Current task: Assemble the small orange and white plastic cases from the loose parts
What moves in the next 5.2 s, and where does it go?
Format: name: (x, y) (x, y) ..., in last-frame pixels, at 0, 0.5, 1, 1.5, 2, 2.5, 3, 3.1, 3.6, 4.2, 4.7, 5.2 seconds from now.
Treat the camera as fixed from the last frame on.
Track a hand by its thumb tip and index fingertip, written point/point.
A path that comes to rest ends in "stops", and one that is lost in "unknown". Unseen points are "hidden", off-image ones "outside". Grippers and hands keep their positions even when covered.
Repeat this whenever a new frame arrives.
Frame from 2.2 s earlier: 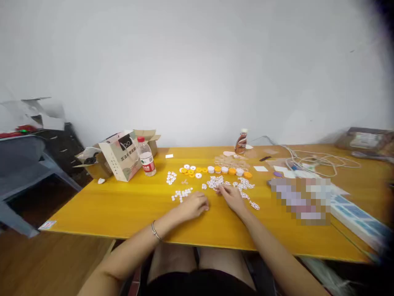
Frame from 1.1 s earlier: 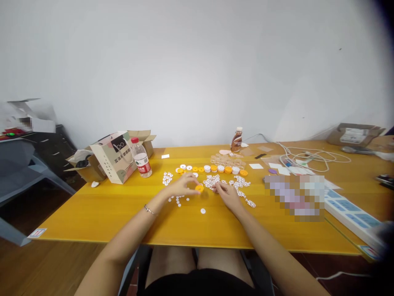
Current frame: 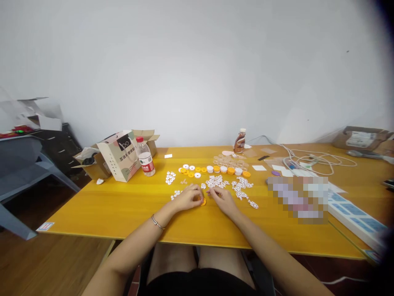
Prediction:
orange plastic disc: (203, 201) (201, 198) (202, 197) (201, 197) (201, 197) (202, 197) (203, 197) (203, 197) (203, 198) (202, 198) (201, 193) (200, 190)
left hand: (204, 202)/(203, 201) (187, 183)/(189, 183) (179, 182)/(181, 184) (182, 181)/(182, 184) (180, 181)/(181, 183) (192, 190)/(192, 190) (199, 197)/(199, 196) (199, 197)/(199, 196) (201, 198)/(200, 199) (200, 199)/(200, 198) (200, 194)/(199, 193) (198, 192)/(198, 191)
right hand: (210, 189)/(207, 194) (206, 185)/(205, 192) (201, 197)/(201, 194) (201, 201)/(201, 196) (201, 201)/(201, 196) (201, 201)/(200, 196) (201, 202)/(201, 198) (201, 201)/(201, 198) (201, 202)/(199, 198) (200, 202)/(199, 199) (199, 197)/(197, 191) (198, 193)/(196, 185)

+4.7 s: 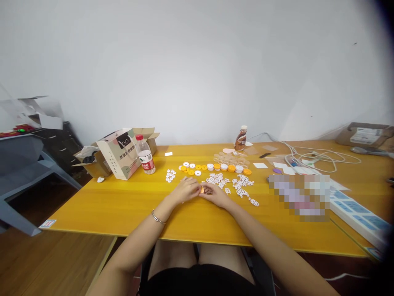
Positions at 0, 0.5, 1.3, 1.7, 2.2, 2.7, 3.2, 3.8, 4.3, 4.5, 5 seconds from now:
orange plastic disc: (202, 191) (201, 188) (201, 186) (201, 186) (202, 185) (202, 187) (200, 190) (200, 190) (199, 188) (200, 186) (218, 174)
left hand: (201, 191)/(200, 191) (199, 189)/(199, 188) (197, 189)/(198, 189) (199, 188)/(198, 189) (190, 185)/(191, 184) (193, 184)/(195, 185) (199, 186)/(199, 187) (199, 188)/(196, 184) (196, 182)/(195, 182) (191, 178)/(191, 179) (194, 182)/(195, 183)
right hand: (200, 194)/(197, 189) (199, 191)/(197, 183) (201, 190)/(199, 182) (199, 190)/(198, 183) (202, 187)/(202, 181) (201, 188)/(200, 183) (200, 191)/(201, 184) (199, 192)/(199, 186) (199, 192)/(199, 184) (200, 191)/(200, 183) (216, 175)/(220, 170)

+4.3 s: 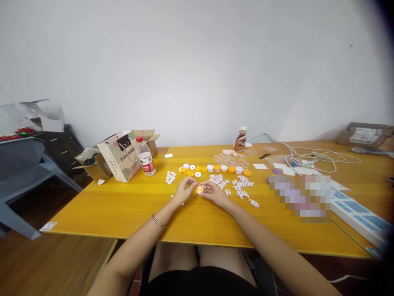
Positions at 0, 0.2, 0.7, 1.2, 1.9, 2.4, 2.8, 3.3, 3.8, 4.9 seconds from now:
orange plastic disc: (200, 190) (201, 188) (219, 175) (215, 179) (208, 181) (205, 182) (205, 184) hidden hidden hidden
white round case shell: (211, 169) (211, 169) (211, 169) (210, 169) (199, 178) (198, 178) (200, 182) (202, 187) (203, 189) (203, 191)
left hand: (196, 183)/(196, 184) (191, 180)/(192, 181) (195, 184)/(196, 185) (208, 169)/(210, 168) (197, 178)/(199, 174) (197, 181)/(199, 174) (202, 185)/(203, 179) (202, 189)/(207, 181) (203, 192)/(207, 184) (205, 197)/(208, 188)
right hand: (200, 194)/(200, 186) (201, 193)/(201, 184) (217, 176)/(221, 171) (212, 181)/(217, 175) (207, 184)/(209, 178) (204, 186)/(205, 179) (204, 187)/(204, 180) (205, 189)/(205, 183) (205, 191)/(205, 186) (205, 192)/(208, 188)

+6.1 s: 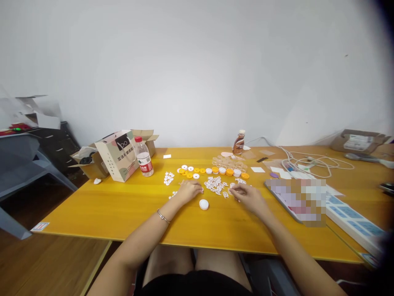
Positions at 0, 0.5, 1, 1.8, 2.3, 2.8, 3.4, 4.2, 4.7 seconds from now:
small white perforated part: (232, 187) (204, 182) (203, 186) (203, 186) (202, 186) (204, 185) (207, 185) (203, 185) (204, 184)
left hand: (203, 190)/(203, 192) (196, 182)/(198, 179) (199, 186)/(203, 183) (200, 188)/(205, 184) (200, 188)/(204, 184) (202, 188)/(205, 180) (201, 191)/(204, 192) (199, 184)/(201, 180) (200, 185)/(201, 181)
right hand: (230, 190)/(232, 191) (205, 181)/(206, 178) (204, 184)/(204, 183) (205, 184)/(204, 183) (205, 184)/(203, 184) (204, 185)/(206, 183) (207, 180)/(208, 179) (201, 188)/(201, 183) (202, 186)/(204, 181)

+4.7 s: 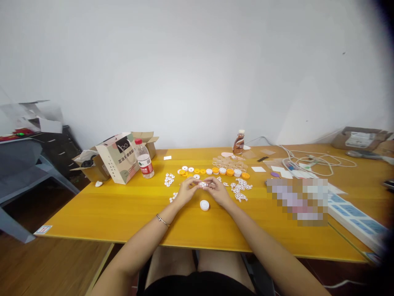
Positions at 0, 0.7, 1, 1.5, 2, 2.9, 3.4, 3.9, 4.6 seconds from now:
white round case shell: (204, 205) (204, 205) (204, 205) (204, 205) (204, 205) (204, 205) (203, 200) (200, 199) (204, 192)
small white perforated part: (204, 185) (203, 184) (203, 188) (203, 186) (201, 191) (203, 200) (204, 197) (200, 196) (204, 189)
left hand: (201, 185)/(202, 182) (200, 185)/(202, 181) (204, 188)/(206, 184) (203, 186)/(204, 181) (201, 189)/(202, 187) (206, 203)/(204, 201) (208, 171)/(209, 167) (208, 169)/(210, 163) (210, 162)/(210, 157)
right hand: (203, 187)/(205, 182) (203, 187)/(204, 180) (204, 186)/(207, 180) (205, 186)/(207, 179) (206, 210)/(205, 195) (205, 210)/(204, 202) (204, 207)/(203, 198) (203, 206)/(200, 197) (205, 197)/(202, 190)

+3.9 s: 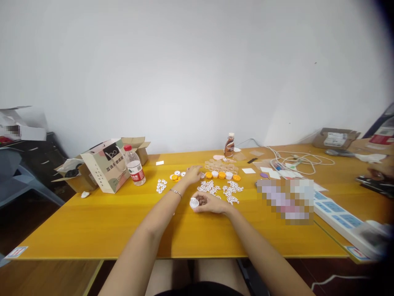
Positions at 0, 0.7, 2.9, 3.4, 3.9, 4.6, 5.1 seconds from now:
white round case shell: (194, 204) (198, 197) (203, 182) (252, 164) (249, 167) stops
small white perforated part: (194, 201) (197, 193) hidden hidden hidden hidden hidden
clear plastic lid: hidden (201, 164) (203, 178) (252, 162) (249, 165) stops
small white round button: hidden hidden hidden hidden (162, 186) (197, 210) (197, 212)
left hand: (201, 173)/(203, 167) (203, 165)/(203, 160) (190, 185)/(194, 178) (172, 173)/(175, 170) (162, 185)/(163, 185) (198, 210)/(198, 210) (192, 182)/(191, 180)
right hand: (197, 211)/(194, 202) (198, 202)/(196, 194) (203, 185)/(200, 184) (249, 166)/(254, 167) (247, 163)/(256, 162) (209, 175)/(207, 173) (210, 179)/(208, 178)

